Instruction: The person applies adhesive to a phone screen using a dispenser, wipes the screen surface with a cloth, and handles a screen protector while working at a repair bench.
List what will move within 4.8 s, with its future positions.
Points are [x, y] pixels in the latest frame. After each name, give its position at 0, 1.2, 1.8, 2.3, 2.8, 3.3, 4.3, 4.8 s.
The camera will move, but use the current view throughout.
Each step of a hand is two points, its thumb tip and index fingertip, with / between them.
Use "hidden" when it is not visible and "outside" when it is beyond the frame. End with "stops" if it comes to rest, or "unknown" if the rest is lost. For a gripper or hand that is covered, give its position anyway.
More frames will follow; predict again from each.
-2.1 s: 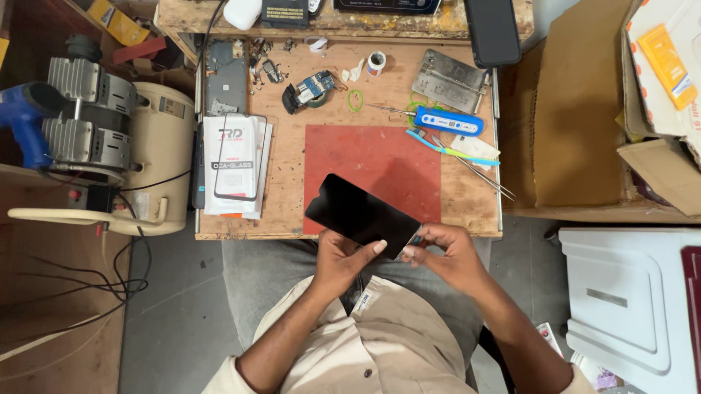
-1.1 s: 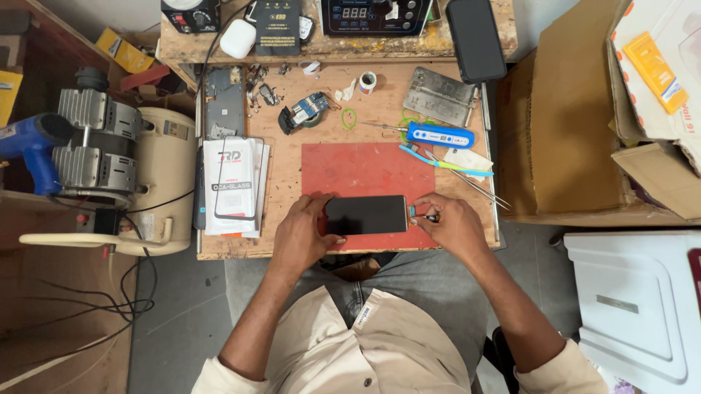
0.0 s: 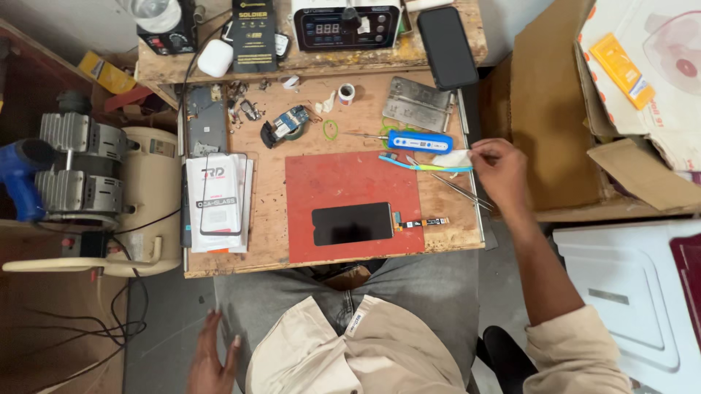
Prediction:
small white wiping cloth: [453, 160] [570, 351] [523, 304] [517, 307] [446, 374] [435, 246] [461, 284] [448, 260]
light blue needle dispenser bottle: hidden hidden hidden hidden hidden hidden [358, 17] [331, 242]
left hand: [235, 339]/[216, 312] [518, 359]/[529, 346] [490, 284]/[503, 284] [485, 299]/[496, 287] [419, 369]/[413, 355] [358, 241]/[353, 223] [354, 38]/[342, 11] [322, 256]/[320, 231]
right hand: [468, 154]/[471, 151] [572, 363]/[681, 318] [523, 328]/[561, 325] [513, 321]/[527, 277] [449, 371]/[451, 345] [448, 254]/[450, 246] [464, 286]/[471, 285] [454, 257]/[460, 252]

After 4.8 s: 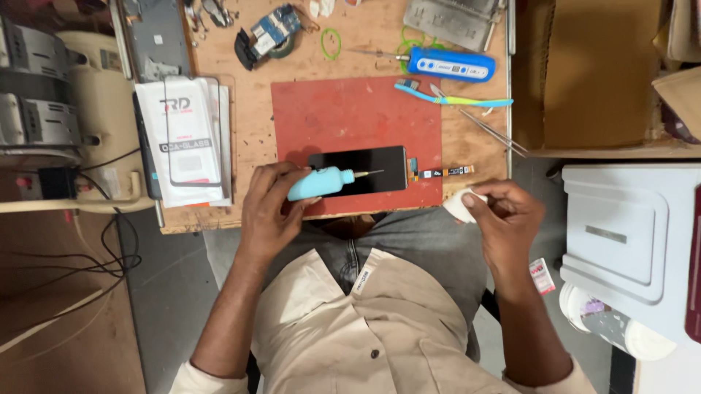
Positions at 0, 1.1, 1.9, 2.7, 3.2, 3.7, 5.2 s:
small white wiping cloth: [462, 205] [449, 198] [450, 198] [453, 199] [454, 199] [455, 199] [459, 195]
light blue needle dispenser bottle: [319, 183] [318, 187] [331, 176] [264, 193] [294, 185] [262, 159] hidden
left hand: [309, 199]/[304, 169] [285, 205]/[308, 173] [302, 190]/[322, 163] [223, 203]/[250, 178] [255, 198]/[282, 171] [268, 174]/[251, 140] unknown
right hand: [468, 198]/[476, 193] [448, 196]/[451, 187] [449, 197]/[453, 188] [452, 198]/[456, 188] stops

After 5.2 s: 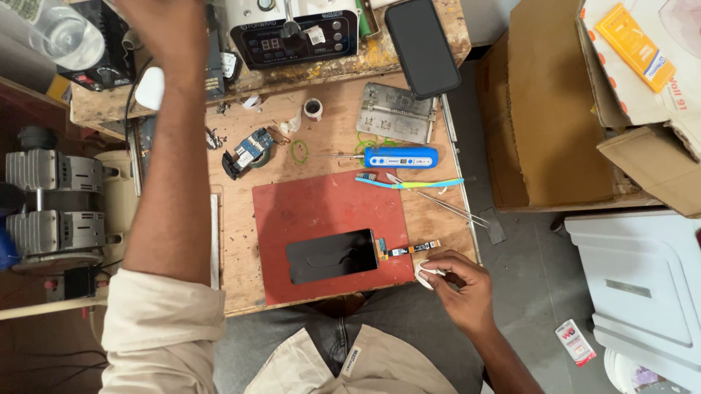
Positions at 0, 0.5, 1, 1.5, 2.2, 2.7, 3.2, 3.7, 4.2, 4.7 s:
small white wiping cloth: [425, 274] [423, 269] [437, 298] [374, 267] [330, 261] [328, 268] [343, 257] [362, 243] [365, 235] [303, 248]
right hand: [424, 274]/[424, 265] [424, 276]/[426, 269] [438, 281]/[444, 284] [379, 270]/[375, 254] [340, 271]/[335, 260] [335, 274]/[332, 264] [345, 264]/[343, 252] [360, 250]/[360, 239] [362, 246]/[362, 235] [305, 261]/[304, 248]

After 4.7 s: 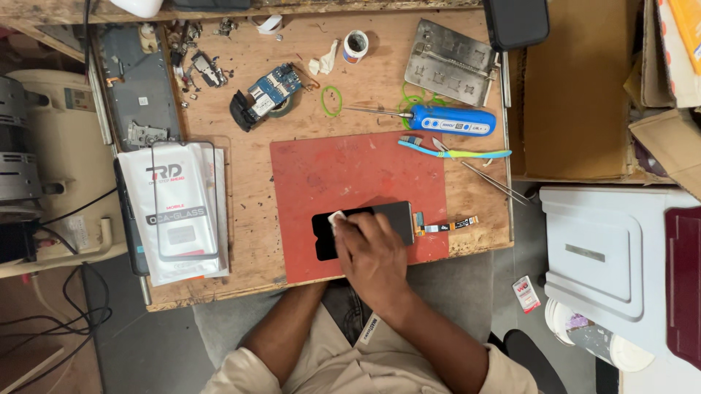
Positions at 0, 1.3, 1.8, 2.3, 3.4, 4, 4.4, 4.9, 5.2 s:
small white wiping cloth: [336, 219] [384, 234] [298, 257] [400, 220] [348, 249] [372, 234] [305, 263] [397, 226] [329, 243]
left hand: [339, 226]/[346, 214] [331, 223]/[340, 216] [331, 223]/[342, 218] [331, 220]/[343, 217] [333, 227]/[342, 221] [344, 227]/[342, 217] [367, 294]/[369, 276] [322, 248]/[314, 209] [284, 242]/[291, 199]
right hand: [339, 233]/[338, 219] [383, 248]/[380, 236] [305, 269]/[303, 261] [399, 228]/[401, 218] [355, 262]/[352, 248] [372, 245]/[372, 234] [317, 269]/[313, 258] [396, 237]/[397, 226] [332, 254]/[331, 246]

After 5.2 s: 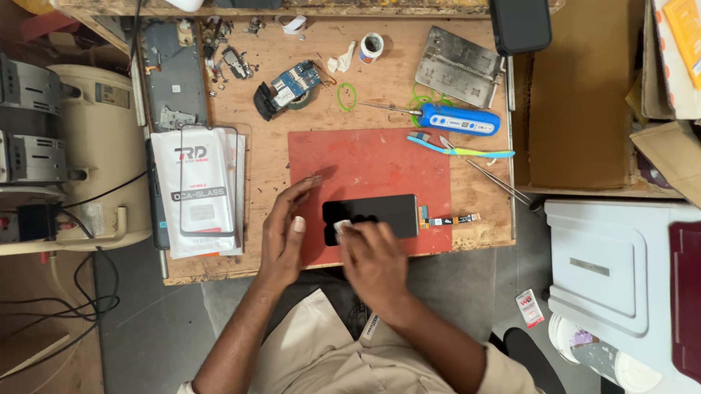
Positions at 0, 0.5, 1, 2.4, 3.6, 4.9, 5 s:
small white wiping cloth: [342, 227] [407, 227] [346, 229] [339, 208] [358, 225] [350, 227] [331, 230]
left hand: [302, 217]/[309, 182] [283, 224]/[304, 179] [273, 227]/[300, 180] [273, 230]/[301, 184] stops
right hand: [343, 237]/[344, 228] [403, 238]/[404, 227] [346, 240]/[348, 231] [339, 217]/[341, 207] [358, 235]/[359, 226] [349, 236]/[352, 229] [330, 239]/[333, 234]

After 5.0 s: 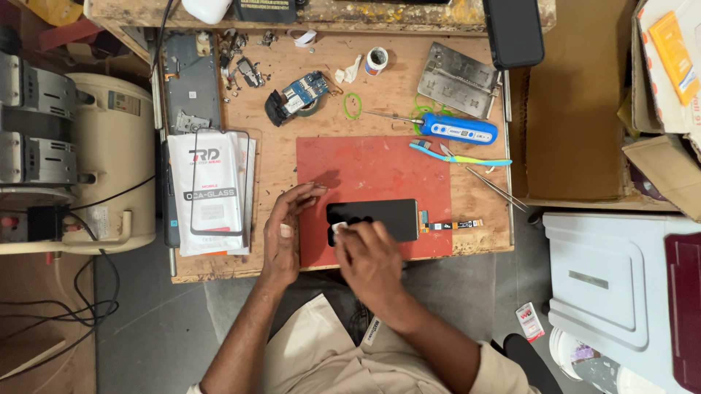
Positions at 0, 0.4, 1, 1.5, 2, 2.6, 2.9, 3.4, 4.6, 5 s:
black phone screen with flex cable: [372, 218] [372, 218] [372, 218] [372, 218] [372, 218] [372, 218] [372, 218] [372, 218] [376, 232] [373, 221]
small white wiping cloth: [338, 228] [367, 220] [384, 204] [301, 223] [413, 221] [345, 221] [325, 219] [409, 224] [477, 262] [424, 228]
left hand: [284, 227]/[309, 185] [286, 228]/[309, 186] [287, 228]/[310, 187] [283, 228]/[305, 186] [274, 227]/[298, 186] [273, 223]/[296, 188] [268, 215]/[296, 186] [270, 206]/[297, 189] [355, 252]/[341, 203] [357, 247]/[333, 194]
right hand: [337, 237]/[340, 231] [370, 231]/[372, 225] [381, 212]/[385, 203] [310, 237]/[308, 230] [412, 228]/[415, 219] [344, 232]/[346, 223] [323, 230]/[323, 220] [406, 234]/[408, 223] [484, 259]/[485, 258] [426, 238]/[432, 227]

